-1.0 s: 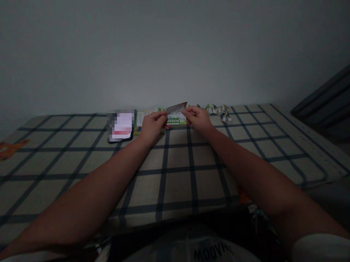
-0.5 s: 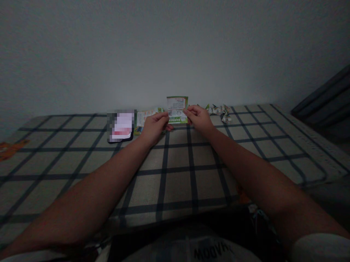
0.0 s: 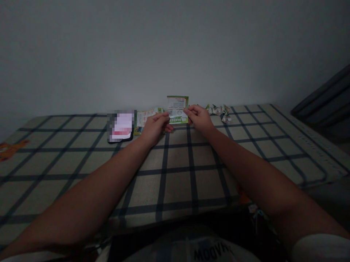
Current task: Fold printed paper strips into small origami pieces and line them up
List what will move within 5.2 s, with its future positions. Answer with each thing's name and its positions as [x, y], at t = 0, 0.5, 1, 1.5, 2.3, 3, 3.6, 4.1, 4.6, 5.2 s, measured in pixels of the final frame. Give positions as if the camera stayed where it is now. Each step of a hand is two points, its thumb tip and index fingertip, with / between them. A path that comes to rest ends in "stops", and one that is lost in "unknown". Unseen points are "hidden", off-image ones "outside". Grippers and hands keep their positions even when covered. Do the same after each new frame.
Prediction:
green and white printed paper: [178, 110] [178, 113] [179, 108] [179, 112] [180, 109] [175, 115] [169, 111] [177, 114] stops
left hand: [170, 119]/[172, 114] [169, 119]/[173, 119] [171, 120]/[175, 114] [169, 119]/[172, 117] [171, 120]/[174, 118] [171, 116]/[172, 119] [169, 117]/[170, 113] [170, 114]/[171, 119] [177, 118]/[175, 120] [177, 120]/[176, 122]
right hand: [182, 108]/[186, 114] [182, 109]/[185, 114] [183, 107]/[186, 113] [182, 108]/[186, 113] [183, 107]/[187, 112] [179, 113]/[181, 117] [177, 119]/[176, 117] [179, 112]/[182, 113] [179, 112]/[182, 109] [179, 112]/[183, 117]

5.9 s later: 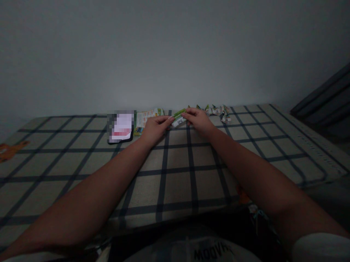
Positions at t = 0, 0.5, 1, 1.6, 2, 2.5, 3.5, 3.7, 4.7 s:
green and white printed paper: [178, 118] [178, 118] [179, 118] [176, 115] [175, 112] [172, 110] [169, 113] stops
right hand: [180, 114]/[181, 117] [181, 114]/[181, 117] [181, 114]/[182, 117] [178, 114]/[178, 112] [177, 121]/[181, 126] [176, 120]/[178, 125] [180, 115]/[177, 114] [180, 115]/[178, 115] [179, 113]/[181, 119]

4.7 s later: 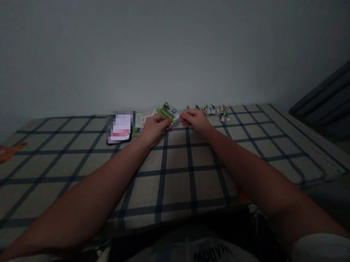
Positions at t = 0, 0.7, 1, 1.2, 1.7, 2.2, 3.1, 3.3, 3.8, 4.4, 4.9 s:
green and white printed paper: [169, 113] [175, 119] [174, 117] [174, 117] [174, 118] [176, 121] [174, 119] [172, 117] [171, 114] [176, 115] [177, 115]
left hand: [173, 120]/[169, 124] [177, 127]/[176, 125] [175, 126]/[174, 124] [176, 126]/[175, 124] [174, 117]/[170, 126] [174, 120]/[167, 130] [172, 119]/[165, 128] [171, 118]/[164, 128] [169, 114]/[165, 126] [176, 123]/[174, 122] [168, 114]/[167, 111]
right hand: [178, 114]/[181, 119] [178, 114]/[181, 120] [178, 113]/[182, 121] [178, 113]/[181, 119] [177, 112]/[182, 122] [178, 111]/[182, 119] [176, 114]/[181, 123] [175, 118]/[181, 127] [175, 120]/[179, 128] [176, 114]/[182, 123] [177, 118]/[178, 118]

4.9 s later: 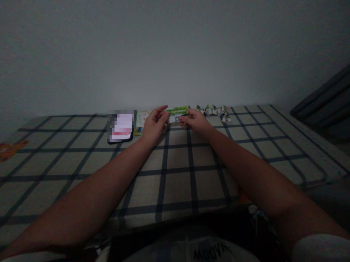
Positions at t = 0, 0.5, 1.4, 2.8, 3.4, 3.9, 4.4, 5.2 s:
green and white printed paper: [178, 114] [178, 120] [176, 124] [177, 121] [177, 121] [177, 121] [179, 122] [176, 119]
left hand: [170, 114]/[169, 111] [171, 116]/[173, 117] [172, 117]/[173, 121] stops
right hand: [178, 118]/[179, 117] [177, 118]/[183, 120] [179, 117]/[183, 118] [179, 117]/[180, 111] [181, 114]/[178, 112] [182, 114]/[178, 112] [181, 115]/[179, 114] [176, 125]/[175, 126]

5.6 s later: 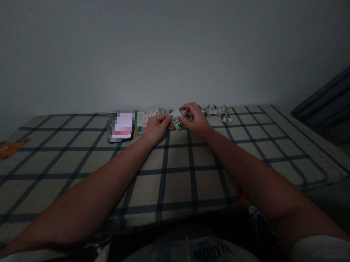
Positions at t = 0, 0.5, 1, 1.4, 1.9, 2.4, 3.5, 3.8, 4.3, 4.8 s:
green and white printed paper: [177, 120] [178, 121] [180, 121] [179, 121] [179, 121] [180, 121] [180, 122] [181, 123] [183, 125] [181, 123]
left hand: [175, 115]/[175, 120] [174, 116]/[177, 122] [178, 121]/[178, 124] [177, 121]/[176, 121] [176, 119]/[177, 119] [175, 120]/[177, 119] [176, 121]/[178, 121] [176, 121]/[178, 122] [177, 123]/[180, 125] [175, 121]/[177, 123]
right hand: [179, 119]/[178, 111] [176, 123]/[178, 124] [178, 117]/[178, 118] [181, 114]/[180, 116] [181, 113]/[178, 113] [180, 113]/[180, 115] [178, 117]/[185, 122] [181, 112]/[187, 120] [182, 112]/[191, 121] [179, 114]/[185, 121]

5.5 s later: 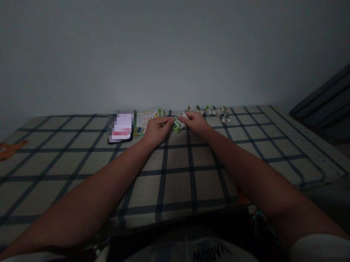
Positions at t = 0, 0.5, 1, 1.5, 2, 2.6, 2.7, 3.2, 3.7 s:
green and white printed paper: [180, 123] [180, 121] [180, 123] [177, 121] [175, 118] [174, 117] [173, 118] [175, 118] [176, 118]
left hand: [174, 121]/[176, 122] [174, 120]/[177, 121] [174, 121]/[175, 121] [172, 117]/[172, 118] [170, 116]/[169, 117] [161, 106]/[170, 117] [164, 108]/[171, 117] [172, 116]/[172, 117] [173, 116]/[173, 117]
right hand: [177, 117]/[185, 124] [176, 119]/[182, 124] [175, 124]/[181, 127] [175, 122]/[181, 128] [176, 122]/[181, 128] [182, 116]/[176, 115] [182, 118]/[176, 117] [175, 129]/[174, 123] [175, 128]/[172, 125]

